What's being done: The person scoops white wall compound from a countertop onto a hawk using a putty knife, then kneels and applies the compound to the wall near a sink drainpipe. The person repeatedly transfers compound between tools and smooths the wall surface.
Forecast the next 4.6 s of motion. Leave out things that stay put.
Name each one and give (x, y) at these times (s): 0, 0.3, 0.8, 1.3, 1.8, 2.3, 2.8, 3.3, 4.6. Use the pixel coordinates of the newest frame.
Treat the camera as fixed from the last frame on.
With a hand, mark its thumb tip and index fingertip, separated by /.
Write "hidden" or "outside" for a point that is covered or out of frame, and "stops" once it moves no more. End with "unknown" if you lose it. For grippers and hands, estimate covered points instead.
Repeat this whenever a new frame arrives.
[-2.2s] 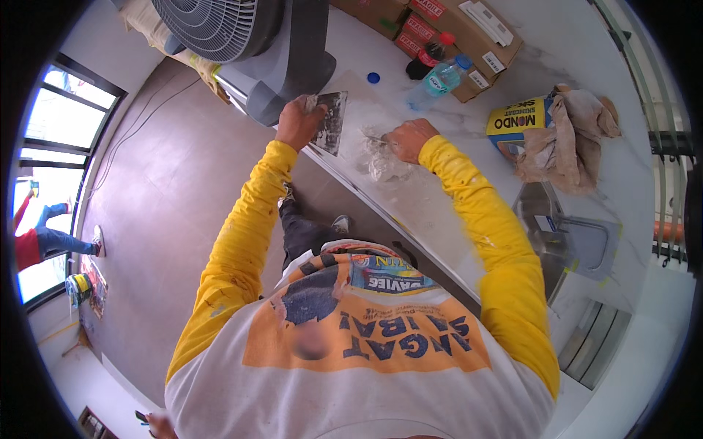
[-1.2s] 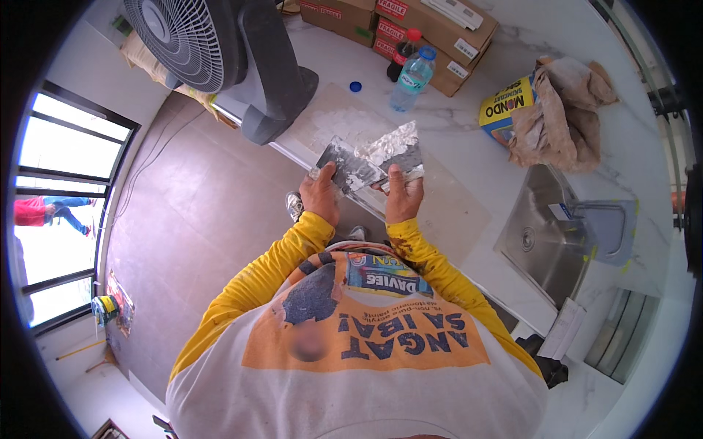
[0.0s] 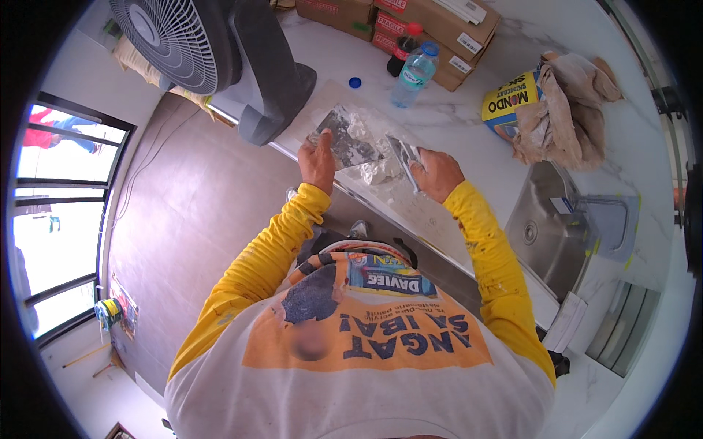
wide metal putty scraper: (346, 139) (351, 148) (339, 190) (379, 175) (389, 165) (363, 150) (348, 168) (309, 169) (318, 153)
wide metal putty scraper: (405, 160) (368, 167) (401, 157) (419, 150) (402, 188) (420, 196) (380, 156) (392, 161) (408, 187)
left hand: (328, 131)/(329, 144) (343, 140)/(345, 154) (321, 174)/(335, 175) (361, 168)/(369, 177) (370, 164)/(380, 174) (339, 141)/(343, 149) (326, 153)/(333, 163) (288, 159)/(294, 165) (306, 142)/(309, 143)
right hand: (411, 163)/(414, 152) (378, 183)/(377, 173) (418, 144)/(412, 151) (411, 158)/(398, 163) (393, 177)/(384, 179) (423, 190)/(421, 188) (388, 147)/(392, 136) (402, 170)/(395, 157) (416, 187)/(418, 178)

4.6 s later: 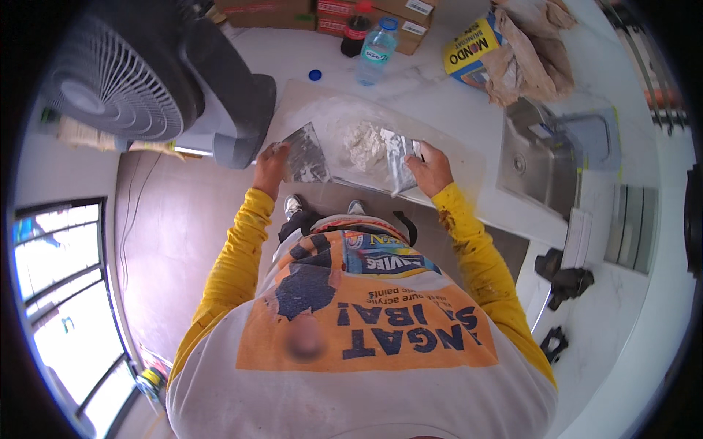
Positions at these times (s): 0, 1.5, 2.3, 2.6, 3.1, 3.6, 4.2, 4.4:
wide metal putty scraper: (302, 156) (290, 173) (299, 148) (289, 145) (287, 141) (291, 139) stops
wide metal putty scraper: (401, 160) (358, 149) (389, 129) (343, 117) (395, 129) (377, 135) (348, 130) (345, 125)
left hand: (287, 149)/(289, 148) (271, 169)/(277, 159) (274, 140)/(284, 142) (259, 140)/(269, 139) (259, 140)/(265, 137) (261, 137)/(271, 134) stops
right hand: (409, 158)/(407, 149) (369, 171)/(365, 159) (403, 138)/(387, 133) (362, 119)/(344, 119) (416, 138)/(401, 132) (372, 127)/(375, 127) (362, 116)/(349, 126) (358, 106)/(344, 120)

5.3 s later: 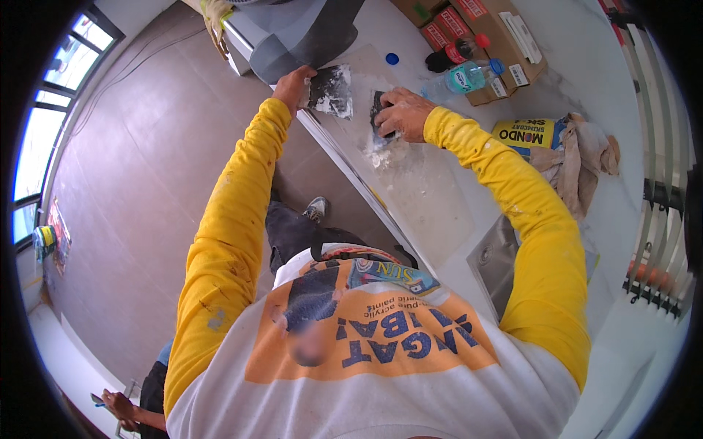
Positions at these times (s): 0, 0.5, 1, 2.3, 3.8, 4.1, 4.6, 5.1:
wide metal putty scraper: (330, 91) (327, 93) (323, 101) (327, 113) (246, 118) (251, 118) (261, 126) (257, 127)
wide metal putty scraper: (381, 117) (384, 129) (419, 168) (405, 149) (421, 125) (388, 105) (429, 161) (387, 110)
left hand: (312, 72)/(313, 75) (309, 72)/(310, 77) (304, 77)/(309, 82) (307, 87)/(317, 95) (232, 103)/(246, 104) (234, 98)/(253, 100) (247, 105)/(257, 109) (240, 108)/(256, 111)
right hand: (402, 130)/(384, 135) (401, 140)/(384, 141) (427, 181)/(423, 169) (411, 178)/(404, 157) (424, 145)/(414, 128) (409, 120)/(392, 109) (438, 180)/(426, 164) (408, 125)/(393, 114)

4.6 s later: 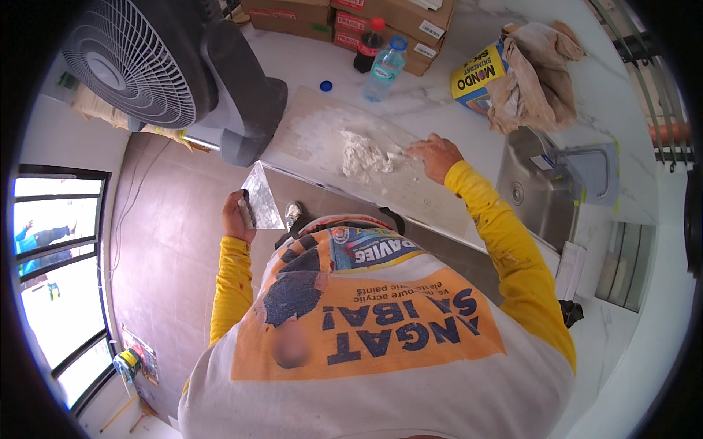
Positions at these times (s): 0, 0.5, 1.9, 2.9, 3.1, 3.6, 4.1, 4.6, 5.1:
wide metal putty scraper: (259, 201) (257, 202) (264, 251) (272, 255) (272, 260) (273, 236) (287, 225) (294, 170) (287, 170)
wide metal putty scraper: (404, 153) (347, 131) (337, 119) (351, 158) (361, 149) (377, 147) (359, 137) (405, 186) (388, 187)
left hand: (240, 192)/(249, 190) (237, 196)/(250, 190) (243, 253)/(253, 239) (251, 257)/(261, 244) (251, 261)/(261, 247) (253, 232)/(265, 220) (266, 216)/(281, 207) (276, 150)/(295, 149) (280, 145)/(299, 152)
right hand: (420, 164)/(404, 156) (369, 133)/(354, 130) (350, 110)/(337, 117) (367, 148)/(354, 159) (375, 145)/(364, 154) (398, 156)/(381, 155) (370, 136)/(363, 132) (413, 179)/(414, 177) (397, 175)/(402, 181)

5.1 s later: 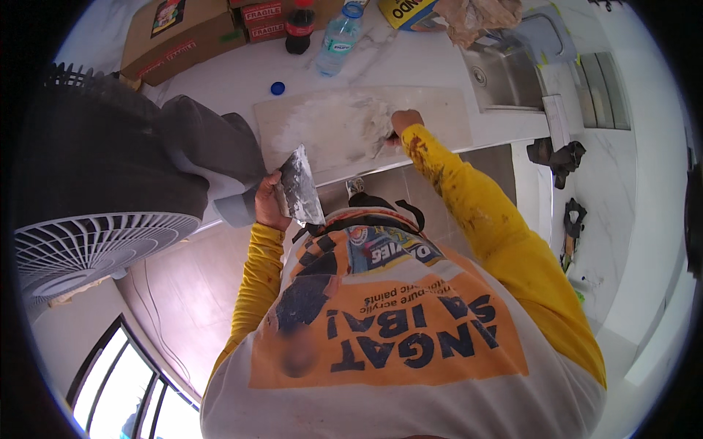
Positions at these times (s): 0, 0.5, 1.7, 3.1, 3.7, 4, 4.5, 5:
wide metal putty scraper: (299, 190) (298, 187) (367, 143) (321, 170) (334, 188) (339, 183) (353, 134) (369, 117)
wide metal putty scraper: (386, 140) (412, 121) (430, 109) (397, 99) (386, 115) (401, 120) (419, 104) (421, 123)
left hand: (276, 174)/(295, 166) (278, 170)/(300, 165) (347, 145)/(353, 134) (297, 172)/(302, 162) (311, 192)/(316, 181) (320, 186)/(323, 176) (339, 136)/(337, 129) (350, 118)/(358, 108)
right hand: (386, 125)/(392, 128) (408, 118)/(410, 110) (442, 114)/(431, 106) (412, 103)/(394, 99) (403, 122)/(387, 125) (419, 114)/(404, 118) (432, 110)/(421, 100) (433, 128)/(426, 121)

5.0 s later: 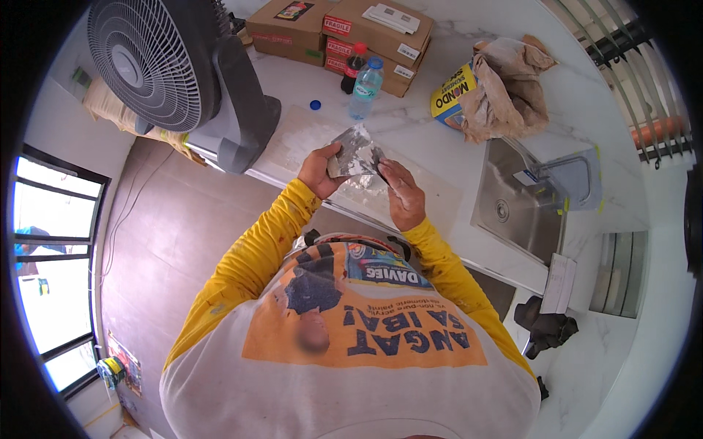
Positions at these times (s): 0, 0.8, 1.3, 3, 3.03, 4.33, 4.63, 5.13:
wide metal putty scraper: (354, 154) (297, 173) (288, 181) (398, 281) (396, 280) (389, 224) stops
wide metal putty scraper: (381, 169) (385, 202) (349, 198) (499, 241) (499, 241) (464, 231) (448, 237) (424, 233)
left hand: (337, 144)/(351, 143) (278, 164)/(291, 161) (271, 170)/(284, 168) (395, 264)/(403, 263) (393, 263)/(401, 263) (385, 219)/(387, 218) stops
right hand: (393, 184)/(383, 166) (398, 214)/(389, 203) (362, 204)/(354, 193) (495, 256)/(495, 244) (494, 256)/(495, 243) (466, 234)/(471, 225) (451, 234)/(452, 225) (427, 242)/(428, 229)

